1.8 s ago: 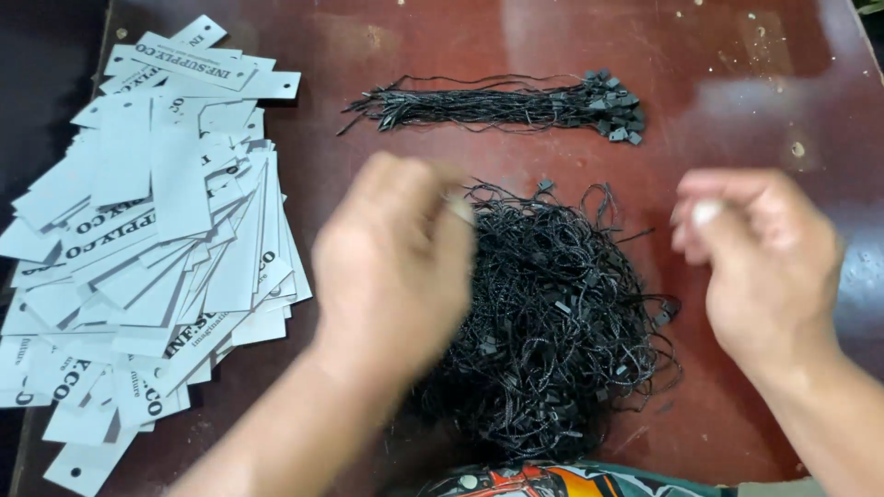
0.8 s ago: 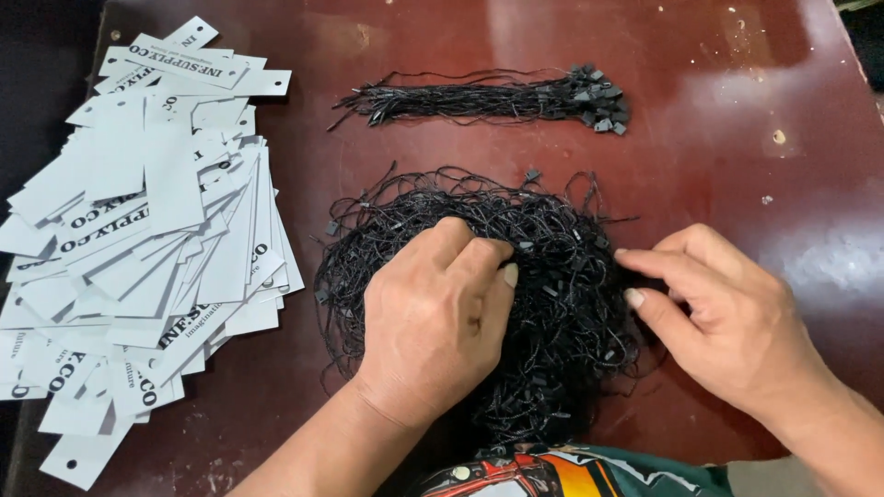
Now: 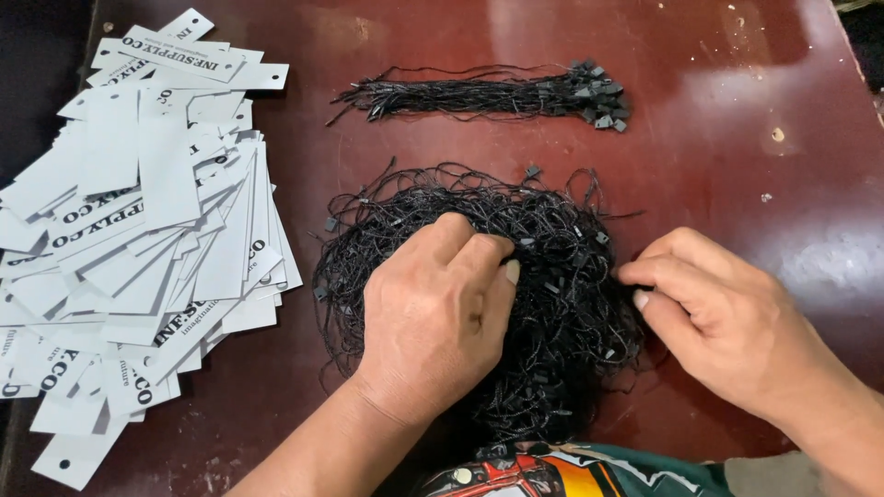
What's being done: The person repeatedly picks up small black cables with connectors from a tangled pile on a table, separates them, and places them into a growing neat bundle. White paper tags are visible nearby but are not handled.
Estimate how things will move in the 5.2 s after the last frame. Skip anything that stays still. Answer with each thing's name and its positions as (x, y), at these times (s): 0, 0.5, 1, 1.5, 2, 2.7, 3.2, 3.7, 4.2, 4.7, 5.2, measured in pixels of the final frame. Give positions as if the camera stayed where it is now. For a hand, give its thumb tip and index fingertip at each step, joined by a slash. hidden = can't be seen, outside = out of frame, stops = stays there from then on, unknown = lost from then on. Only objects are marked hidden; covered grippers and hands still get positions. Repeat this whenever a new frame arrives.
black string with plastic connector: hidden (634, 254) (647, 267) (662, 284) (678, 277) (706, 263) (712, 262) (747, 133) (507, 143) (503, 89) (492, 87)
left hand: (509, 255)/(504, 255) (513, 257)/(504, 255) (641, 299)/(623, 247) (726, 330)/(714, 243) (561, 246)/(558, 158) (688, 283)/(696, 302) (675, 282)/(677, 295) (566, 221)/(574, 237) (383, 138)/(385, 160) (377, 92)/(384, 95) (369, 88)/(377, 92)
right hand: (641, 292)/(624, 279) (677, 247)/(678, 248) (620, 281)/(618, 280) (718, 268)/(734, 228) unknown

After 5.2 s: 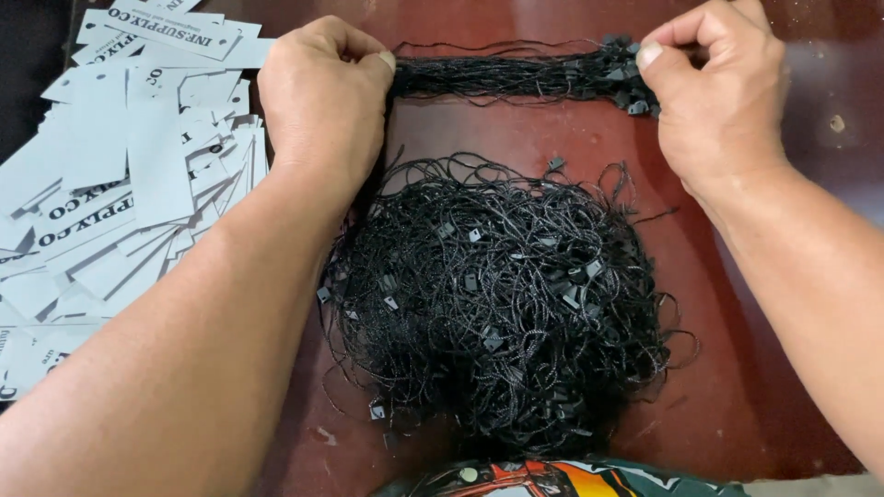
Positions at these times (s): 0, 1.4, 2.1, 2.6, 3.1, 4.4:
left hand: (379, 62)/(388, 67) (375, 63)/(383, 63) (377, 66)/(382, 63) (410, 123)/(427, 116) (575, 272)/(562, 271) (573, 277)/(563, 274)
right hand: (655, 52)/(653, 53) (652, 53)/(649, 56) (664, 51)/(656, 49) (669, 249)/(661, 245) (629, 369)/(641, 354) (700, 344)/(655, 343)

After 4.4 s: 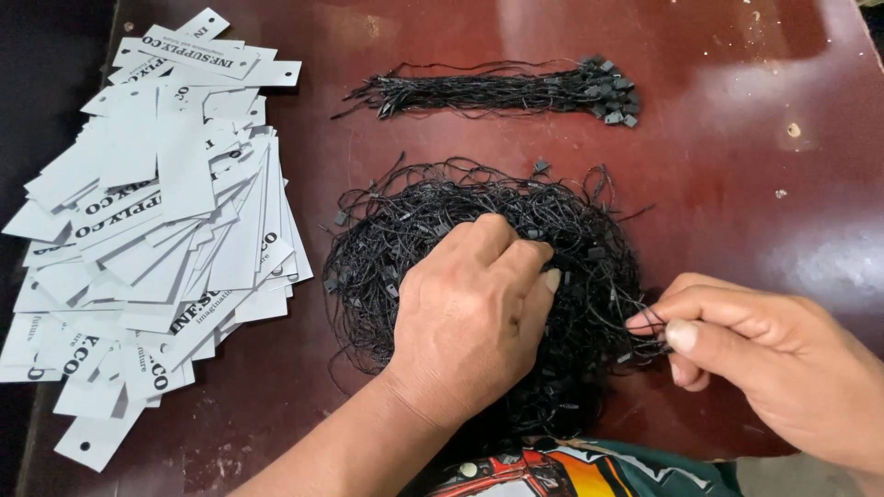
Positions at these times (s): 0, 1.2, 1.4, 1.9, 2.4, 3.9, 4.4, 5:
black string with plastic connector: hidden hidden hidden (641, 276) (668, 267) (729, 264) (704, 265) (710, 292)
left hand: (552, 262)/(543, 261) (570, 281)/(518, 260) (567, 279)/(526, 248) (561, 281)/(519, 265) (599, 310)/(559, 235) (617, 317)/(625, 218) (535, 289)/(570, 247) (669, 334)/(646, 220)
right hand: (676, 331)/(637, 334) (614, 289)/(598, 281) (630, 292)/(618, 286) (668, 275)/(655, 265) (728, 247)/(720, 238) (838, 272)/(849, 249) (808, 256)/(795, 263) (789, 276)/(749, 280)

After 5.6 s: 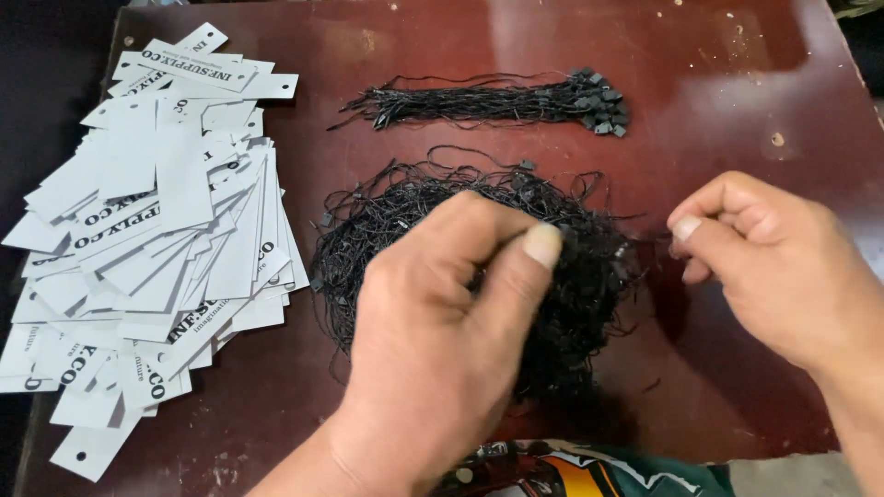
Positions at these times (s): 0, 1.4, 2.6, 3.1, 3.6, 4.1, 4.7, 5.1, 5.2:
black string with plastic connector: (642, 240) hidden (707, 239) (745, 220) (728, 234) (571, 180) (481, 202) (492, 116) (488, 112)
left hand: (542, 235)/(540, 260) (533, 297)/(521, 254) (649, 290)/(634, 308) (536, 273)/(527, 309) (674, 343)/(591, 160) (439, 205)/(448, 234) (324, 194)/(327, 236) (364, 110)/(369, 130) (365, 104)/(367, 121)
right hand: (693, 227)/(680, 239) (683, 215)/(660, 176) (820, 179)/(748, 194) unknown

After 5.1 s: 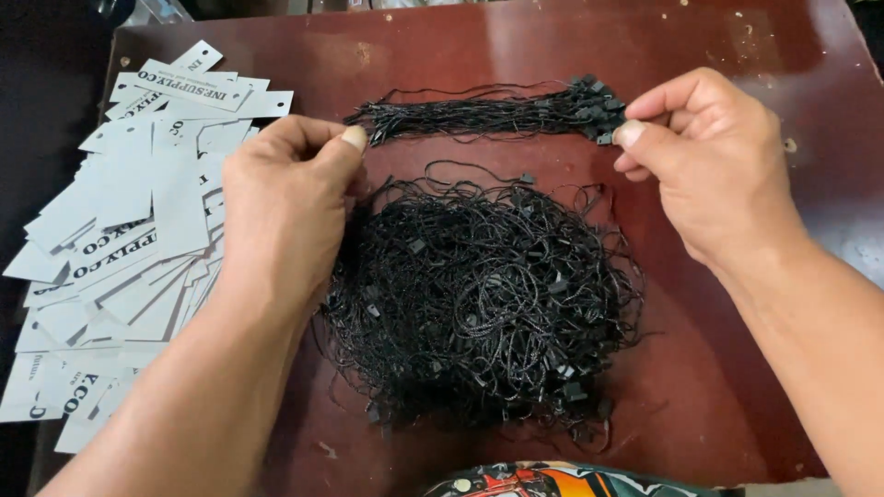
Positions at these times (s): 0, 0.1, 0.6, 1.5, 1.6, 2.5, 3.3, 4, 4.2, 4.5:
black string with plastic connector: (490, 133) (487, 128) (483, 124) (510, 65) (505, 82) (489, 102) hidden hidden hidden hidden
left hand: (357, 132)/(363, 153) (359, 125)/(362, 143) (357, 121)/(352, 166) (365, 88)/(371, 109) (367, 94)/(371, 109) (361, 111)/(371, 114) (354, 107)/(362, 92) (446, 214)/(451, 197) (488, 282)/(484, 263) (483, 280)/(480, 273)
right hand: (622, 128)/(636, 117) (616, 125)/(628, 112) (610, 123)/(621, 117) (639, 51)/(661, 46) unknown

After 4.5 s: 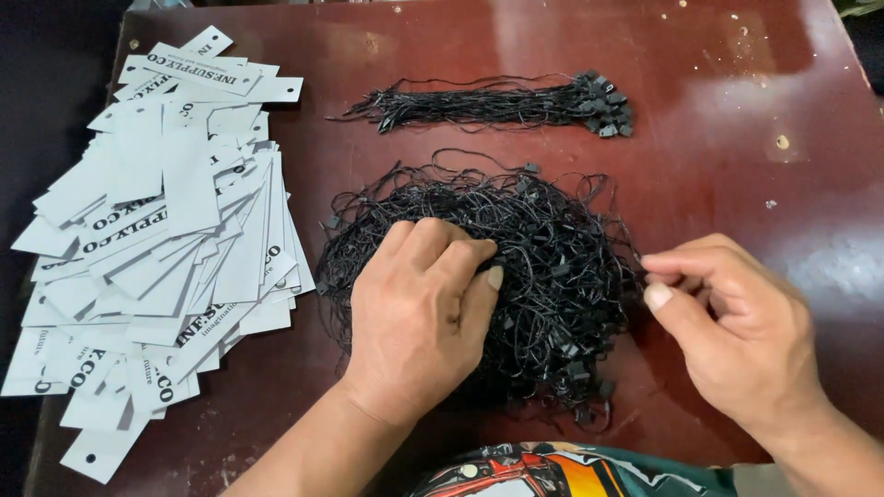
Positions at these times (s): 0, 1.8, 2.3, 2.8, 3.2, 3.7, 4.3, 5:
black string with plastic connector: hidden hidden (695, 271) (652, 137) (529, 142) (501, 155) (498, 92) (493, 93)
left hand: (492, 261)/(489, 254) (527, 279)/(492, 244) (719, 358)/(686, 248) (474, 206)/(480, 229) (390, 146)/(399, 171) (370, 152)/(383, 171) (371, 93)/(378, 98) (370, 100)/(376, 104)

